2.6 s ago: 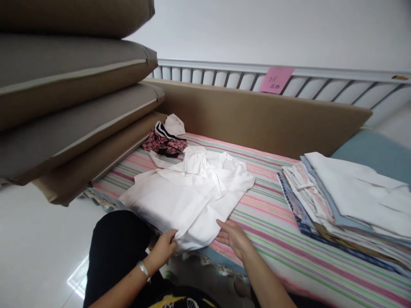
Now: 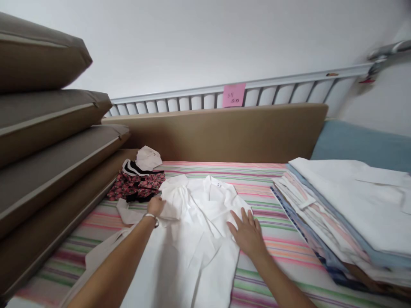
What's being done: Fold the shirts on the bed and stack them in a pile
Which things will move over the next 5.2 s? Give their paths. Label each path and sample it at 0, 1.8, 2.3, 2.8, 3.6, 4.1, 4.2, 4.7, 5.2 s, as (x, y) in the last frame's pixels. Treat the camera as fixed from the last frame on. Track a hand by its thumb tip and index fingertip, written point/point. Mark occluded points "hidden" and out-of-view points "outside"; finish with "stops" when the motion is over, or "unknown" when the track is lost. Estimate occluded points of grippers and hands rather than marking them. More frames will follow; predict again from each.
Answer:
white collared shirt: (183, 244) (176, 256) (175, 261) (175, 255) (169, 241) (171, 228) (177, 226) (148, 254) (158, 240)
right hand: (231, 224)/(233, 211) (246, 213)/(241, 208) (219, 232)/(217, 217) (205, 256)/(202, 238) (197, 232)/(199, 221) (118, 238)/(131, 213) (123, 234)/(133, 214) (152, 194)/(153, 192) (171, 201)/(170, 201)

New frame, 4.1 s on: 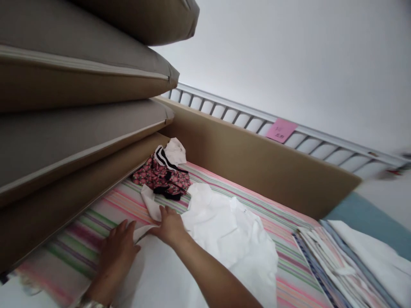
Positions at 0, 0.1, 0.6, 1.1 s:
white collared shirt: (209, 244) (212, 243) (190, 270) (198, 254)
right hand: (147, 233)/(160, 207) (150, 229)/(159, 208) (205, 200)/(200, 197) (218, 215)/(212, 213)

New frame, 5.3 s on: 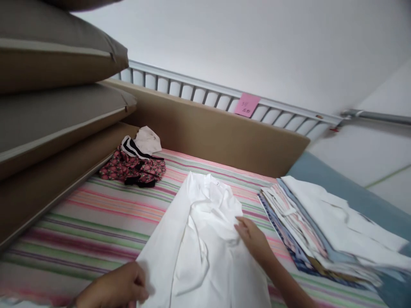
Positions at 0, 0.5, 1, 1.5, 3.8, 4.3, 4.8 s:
white collared shirt: (205, 246) (195, 265) (195, 292) (184, 301) hidden (193, 237) (189, 264)
left hand: (146, 297)/(143, 299) outside outside outside unknown
right hand: (236, 224)/(234, 217) (261, 296)/(256, 291) (315, 221)/(302, 215) (257, 231)/(239, 220) unknown

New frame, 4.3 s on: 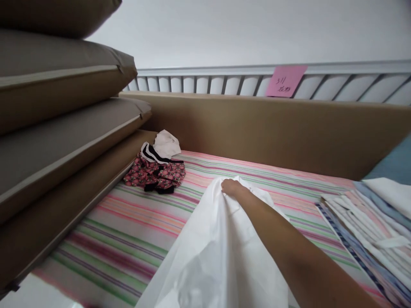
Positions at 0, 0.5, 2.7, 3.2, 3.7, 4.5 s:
white collared shirt: (222, 255) (213, 302) outside (239, 300) (224, 300) (222, 295)
right hand: (220, 189)/(222, 186) (210, 255)/(211, 233) unknown

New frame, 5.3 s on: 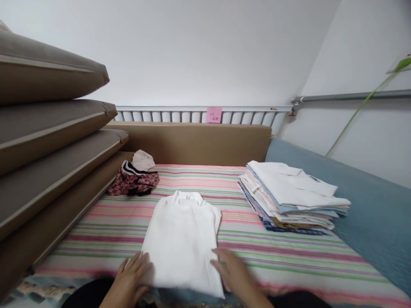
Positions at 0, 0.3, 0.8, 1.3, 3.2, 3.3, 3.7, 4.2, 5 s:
white collared shirt: (183, 242) (183, 241) (183, 241) (186, 234) (181, 258) (183, 257) (184, 234) (188, 235) (183, 235)
left hand: (143, 282)/(155, 262) (173, 273)/(179, 256) (173, 272)/(178, 256) (173, 227)/(173, 213) (140, 295)/(146, 299) (145, 272)/(148, 279) (160, 207)/(160, 211) (164, 207)/(164, 204) (171, 225)/(167, 214)
right hand: (214, 259)/(212, 252) (209, 217)/(213, 220) (213, 213)/(212, 214) (202, 213)/(203, 203) unknown

